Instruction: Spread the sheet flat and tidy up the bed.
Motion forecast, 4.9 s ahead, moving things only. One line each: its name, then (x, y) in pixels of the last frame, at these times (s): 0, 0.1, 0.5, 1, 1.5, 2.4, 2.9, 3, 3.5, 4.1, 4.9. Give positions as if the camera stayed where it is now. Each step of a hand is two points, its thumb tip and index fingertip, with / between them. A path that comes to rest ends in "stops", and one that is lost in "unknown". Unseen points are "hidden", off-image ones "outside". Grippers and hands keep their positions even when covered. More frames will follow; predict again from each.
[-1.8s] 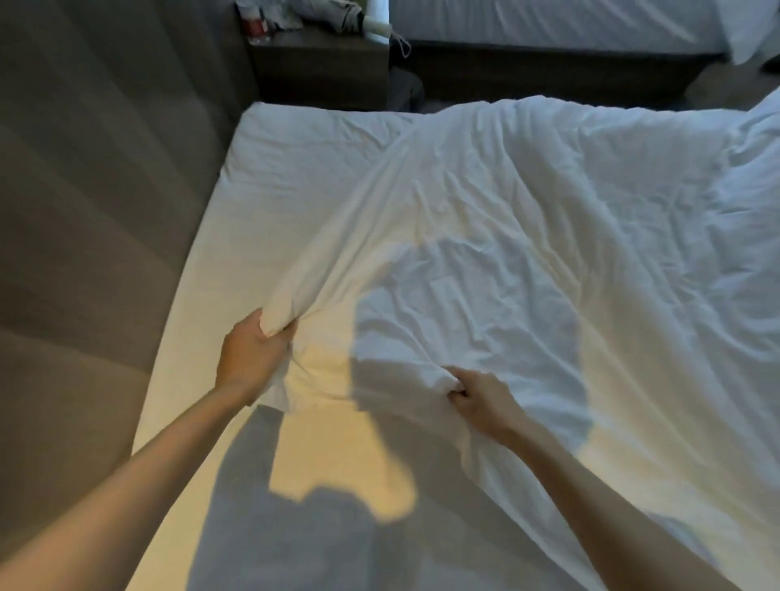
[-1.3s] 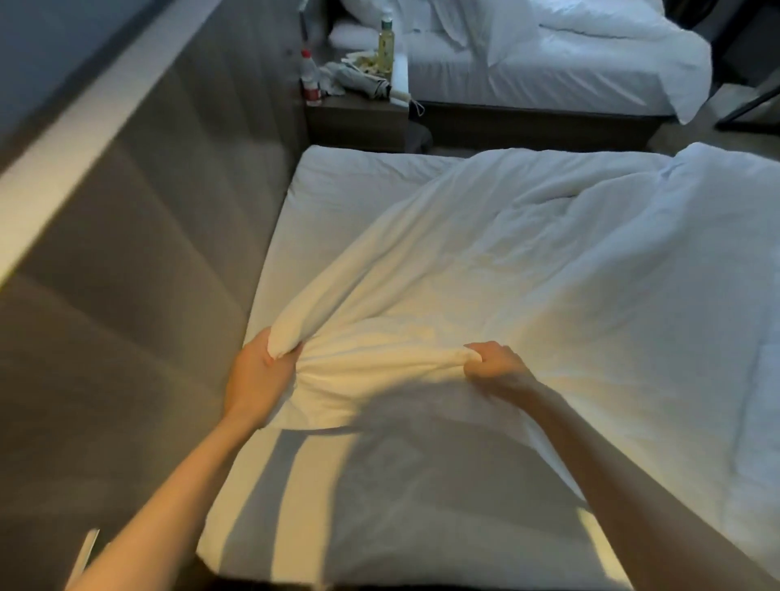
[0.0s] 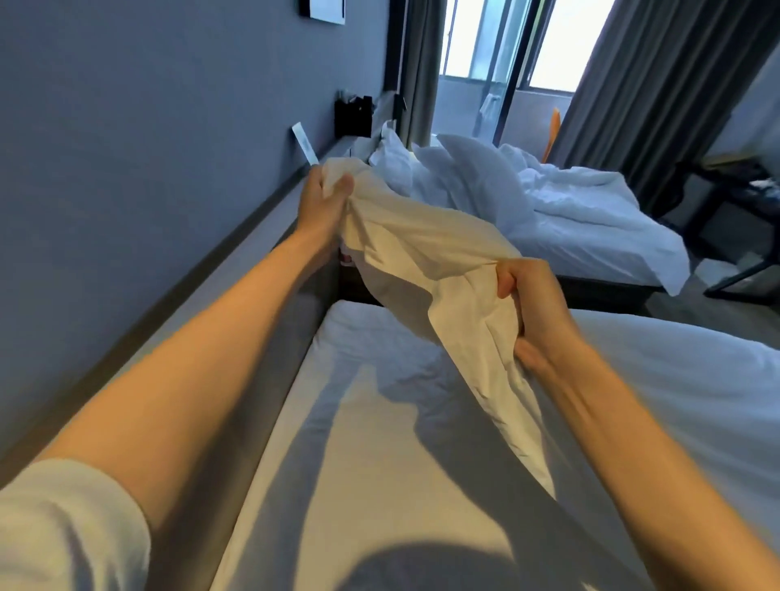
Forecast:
white duvet: (634, 396) (631, 355) (578, 379) (638, 444) (638, 444) (538, 427) (627, 471) (645, 501) outside (643, 508) (643, 508)
left hand: (349, 180)/(341, 174) (346, 155)/(338, 150) (338, 286)/(332, 280) (468, 403)/(471, 375) (433, 466)/(439, 429) (380, 456)/(401, 427) (408, 512)/(411, 487) (416, 560)/(415, 534) outside outside outside
right hand: (494, 296)/(521, 285) (480, 247)/(491, 239) (411, 317)/(411, 304) (572, 475)/(564, 449) (540, 525)/(537, 502) (488, 491)/(487, 492) (560, 542)/(566, 562) (579, 572)/(584, 590) outside outside outside

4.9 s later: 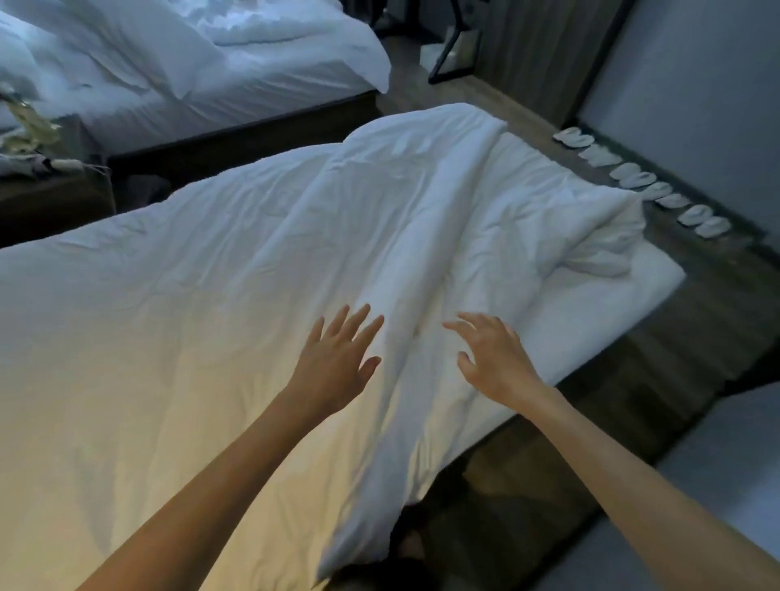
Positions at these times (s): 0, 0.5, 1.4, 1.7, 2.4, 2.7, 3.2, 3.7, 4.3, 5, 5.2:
white duvet: (347, 280) (347, 280) (347, 280) (347, 280) (506, 219) (522, 202) (619, 166) (697, 151) (776, 128) (775, 163) (400, 276)
left hand: (380, 352)/(381, 308) (561, 301)/(566, 267) (596, 253)/(589, 239) (600, 261)/(585, 245) (590, 263)/(576, 240) (612, 269)/(596, 239) (690, 235)/(655, 230) (758, 198)/(716, 222) outside outside outside
right hand: (460, 350)/(445, 319) (631, 317)/(624, 287) (627, 248)/(618, 234) (618, 247)/(605, 235) (604, 245)/(581, 243) (629, 224)/(615, 227) (718, 184)/(725, 183) (748, 158)/(756, 153) outside outside outside

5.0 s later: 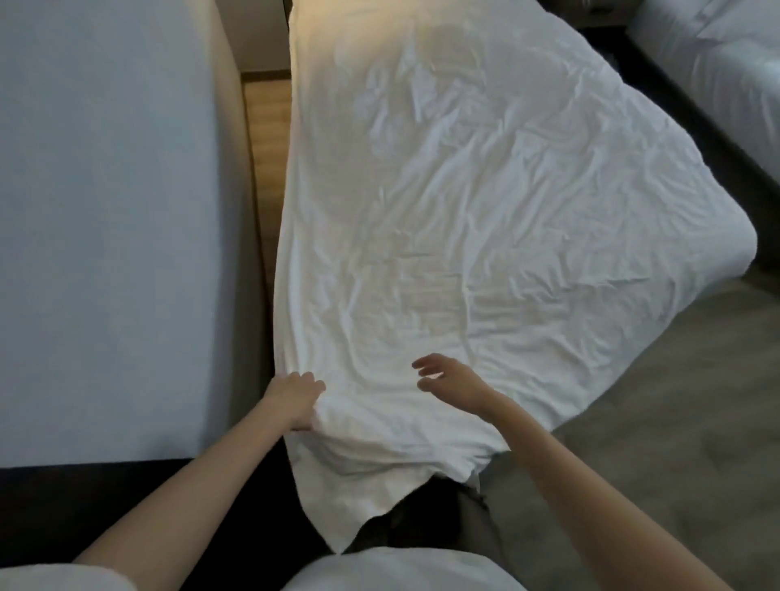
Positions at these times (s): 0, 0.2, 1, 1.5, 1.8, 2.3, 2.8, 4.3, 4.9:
white duvet: (463, 195) (478, 154) stops
left hand: (318, 419)/(322, 385) (382, 368)/(387, 333) outside outside outside outside outside outside (589, 22)/(576, 21)
right hand: (419, 386)/(411, 369) (468, 359)/(461, 332) outside outside outside outside outside outside (576, 2)/outside

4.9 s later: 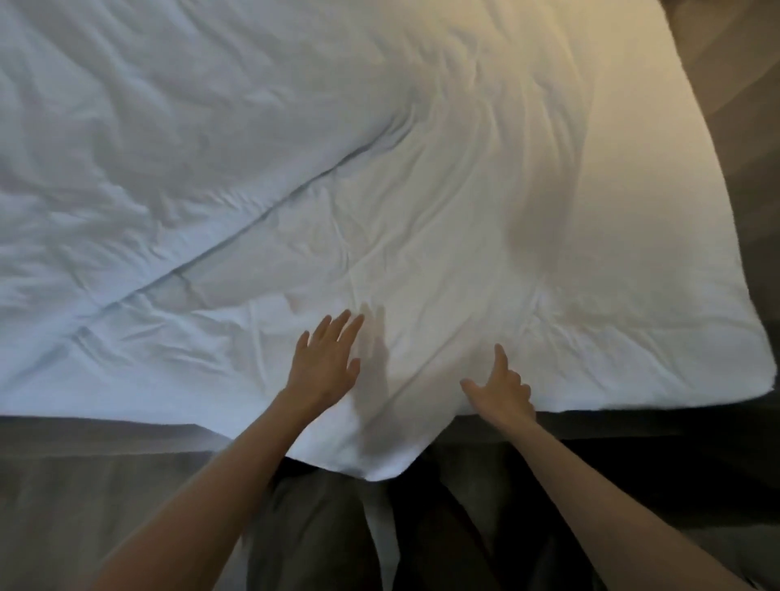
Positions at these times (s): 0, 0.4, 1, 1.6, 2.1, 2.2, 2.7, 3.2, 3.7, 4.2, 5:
white duvet: (232, 183) (232, 183) (276, 227) (383, 277) outside outside (500, 279) (232, 212) (232, 212) (141, 294) (107, 276)
left hand: (357, 356)/(357, 312) (377, 392)/(372, 346) (411, 416)/(379, 344) (627, 406)/(588, 371) outside outside (696, 463)/(661, 422) (360, 470)/(340, 439) (135, 431)/(114, 439) (130, 409)/(140, 407) (10, 454)/outside
right hand: (463, 376)/(499, 345) (443, 362)/(495, 338) (449, 351)/(487, 313) outside outside outside outside (490, 444)/(477, 404) (248, 427)/(251, 382) (244, 380)/(253, 381) (218, 364)/(225, 369)

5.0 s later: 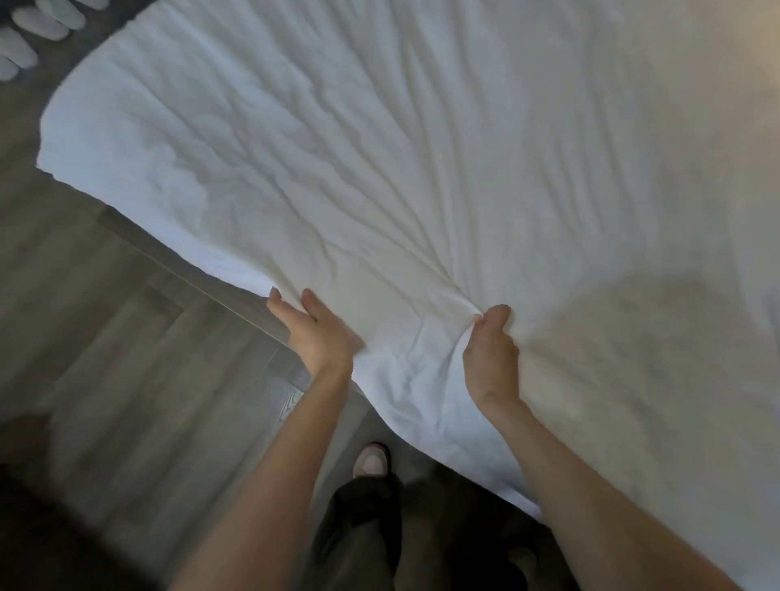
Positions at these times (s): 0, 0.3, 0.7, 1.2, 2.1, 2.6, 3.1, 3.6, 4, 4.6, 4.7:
white duvet: (463, 183) (531, 178) outside (776, 194) outside (735, 277) outside outside outside outside outside
left hand: (303, 293)/(278, 288) (286, 286)/(277, 275) (381, 296)/(384, 289) (497, 391)/(450, 364) outside outside outside outside outside outside outside
right hand: (481, 316)/(486, 325) (510, 295)/(505, 297) (729, 249)/(707, 260) (736, 335)/(703, 309) outside outside outside outside outside outside outside

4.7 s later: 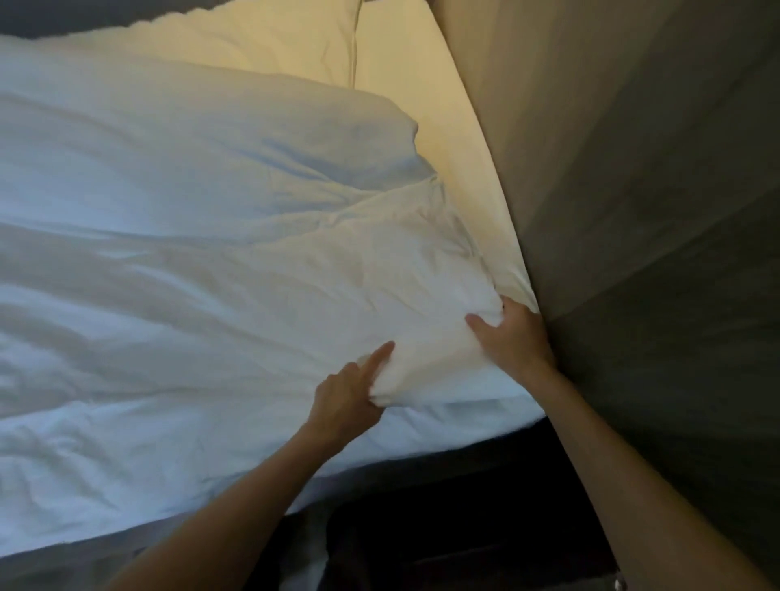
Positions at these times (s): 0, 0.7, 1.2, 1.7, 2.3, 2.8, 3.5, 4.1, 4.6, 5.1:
white duvet: (171, 256) (244, 267) (132, 254) (132, 254) (132, 254) (132, 254) (132, 254) (132, 254) outside outside
left hand: (384, 391)/(387, 333) (426, 476)/(430, 410) (361, 395)/(357, 330) outside unknown
right hand: (466, 311)/(479, 308) (519, 396)/(528, 374) (447, 391)/(448, 338) outside outside outside outside outside outside outside

